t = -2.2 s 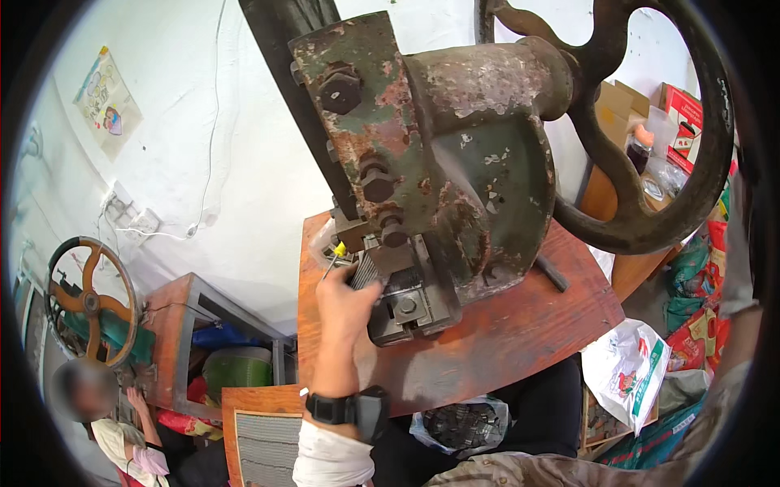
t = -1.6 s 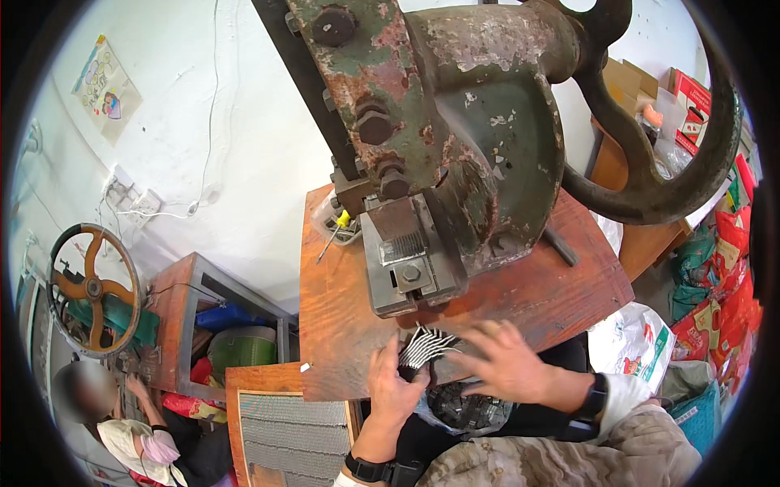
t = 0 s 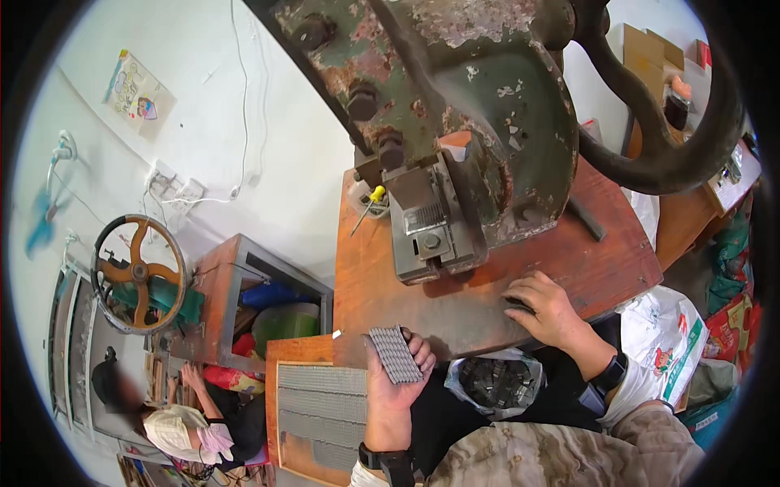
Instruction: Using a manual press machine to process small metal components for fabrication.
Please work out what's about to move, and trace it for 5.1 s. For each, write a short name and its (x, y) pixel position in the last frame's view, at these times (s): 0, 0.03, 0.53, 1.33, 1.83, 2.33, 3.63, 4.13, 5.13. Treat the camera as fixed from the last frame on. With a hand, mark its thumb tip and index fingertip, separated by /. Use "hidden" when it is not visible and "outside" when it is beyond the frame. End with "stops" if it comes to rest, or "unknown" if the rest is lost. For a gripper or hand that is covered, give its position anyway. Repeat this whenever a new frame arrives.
dark translucent drink bottle: (675, 111) (675, 111) (675, 111) (675, 111) (675, 111) (675, 111) (675, 252) (535, 392) (461, 382)
pink bottle lid with loop strap: (680, 89) (680, 89) (680, 89) (680, 89) (680, 89) (680, 89) (700, 227) (572, 384) (411, 447)
left hand: (358, 333)/(404, 335) (358, 335)/(405, 337) (446, 368)/(440, 359) (364, 202)/(366, 200) (337, 238)/(319, 225) (530, 314)/(530, 289) (574, 317)/(560, 294) (517, 358)/(528, 331) (424, 379)/(442, 368)
right hand: (511, 316)/(510, 295) (511, 314)/(511, 293) (512, 315)/(511, 296) (517, 319)/(514, 305) (509, 331)/(507, 312) (646, 283)/(661, 267) (675, 270)/(689, 211) (552, 441)/(593, 322) (465, 458)/(412, 401)

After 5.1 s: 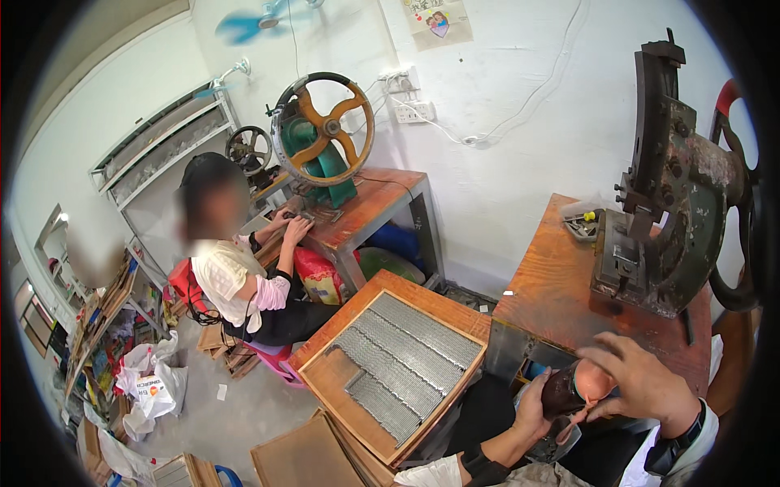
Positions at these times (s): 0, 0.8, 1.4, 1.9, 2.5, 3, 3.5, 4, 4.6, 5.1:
dark translucent drink bottle: (563, 392) (585, 384) (693, 365) hidden hidden (744, 315) (745, 315) (743, 311) (651, 379) (578, 411)
pink bottle lid with loop strap: (595, 379) (691, 324) (686, 361) (690, 352) (688, 352) (688, 349) (688, 351) (687, 351) (688, 350) (642, 381)
left hand: (548, 370)/(564, 370) (554, 364)/(577, 366) (597, 368)/(641, 356) (650, 344)/(689, 320) (652, 348)/(699, 320) (634, 339)/(684, 309) (628, 327)/(682, 294) (630, 311)/(686, 278) (586, 339)/(629, 343) (542, 387)/(569, 389)
right hand: (586, 426)/(593, 352) (673, 378)/(687, 311) (694, 370)/(686, 356) (696, 361)/(691, 344) (694, 359)/(689, 345) (695, 355)/(690, 345) (694, 355)/(690, 345) (695, 356)/(690, 344) (697, 355)/(691, 345) (622, 421)/(627, 370)

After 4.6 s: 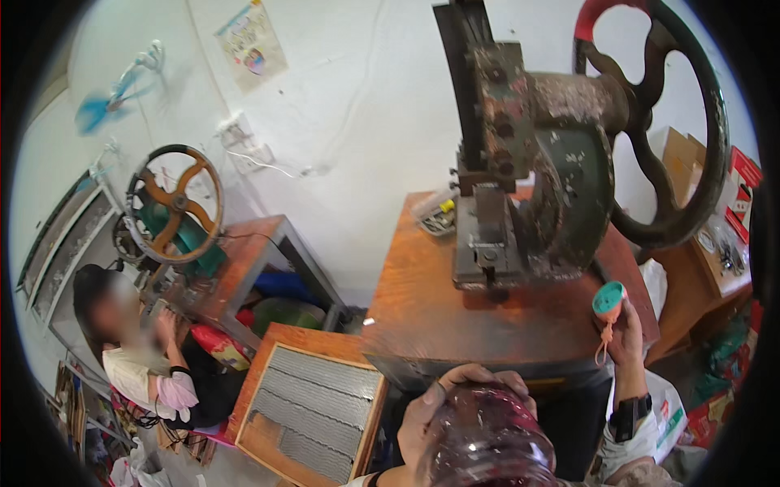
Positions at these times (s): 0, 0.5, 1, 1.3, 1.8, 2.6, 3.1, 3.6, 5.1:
dark translucent drink bottle: (485, 441) (476, 428) (469, 425) (476, 430) (482, 425) (487, 422) (590, 362) (692, 254) hidden
pink bottle lid with loop strap: (608, 302) (515, 409) (489, 414) (493, 425) (499, 416) (503, 406) (616, 337) (705, 239) hidden
left hand: (415, 381)/(482, 367) (436, 406)/(469, 398) (447, 401)/(468, 397) (459, 400)/(478, 396) (466, 398)/(482, 400) (468, 387)/(498, 380) (571, 331)/(589, 324) (605, 343)/(600, 303) unknown
right hand: (624, 299)/(612, 291) (527, 431)/(502, 385) (503, 450)/(479, 395) (515, 438)/(462, 414) (518, 445)/(486, 394) (522, 427)/(504, 381) (592, 396)/(626, 335) (684, 258)/(701, 241) (656, 324)/(660, 312)

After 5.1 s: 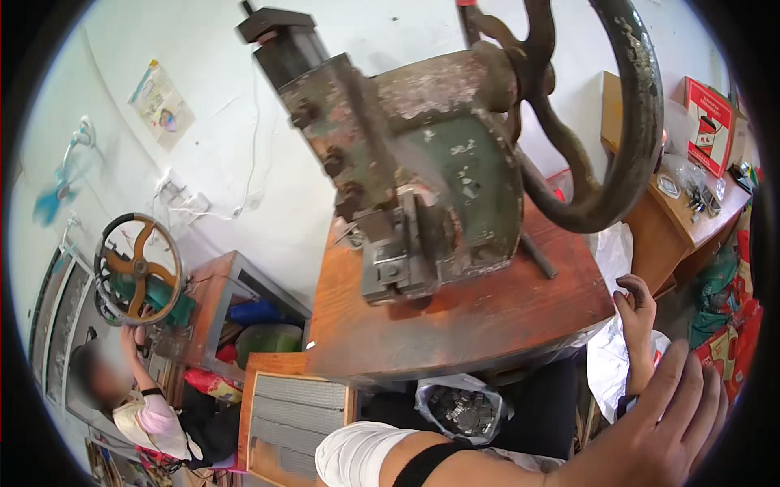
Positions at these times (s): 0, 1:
right hand: (618, 300)/(622, 286) (524, 320)/(522, 312)

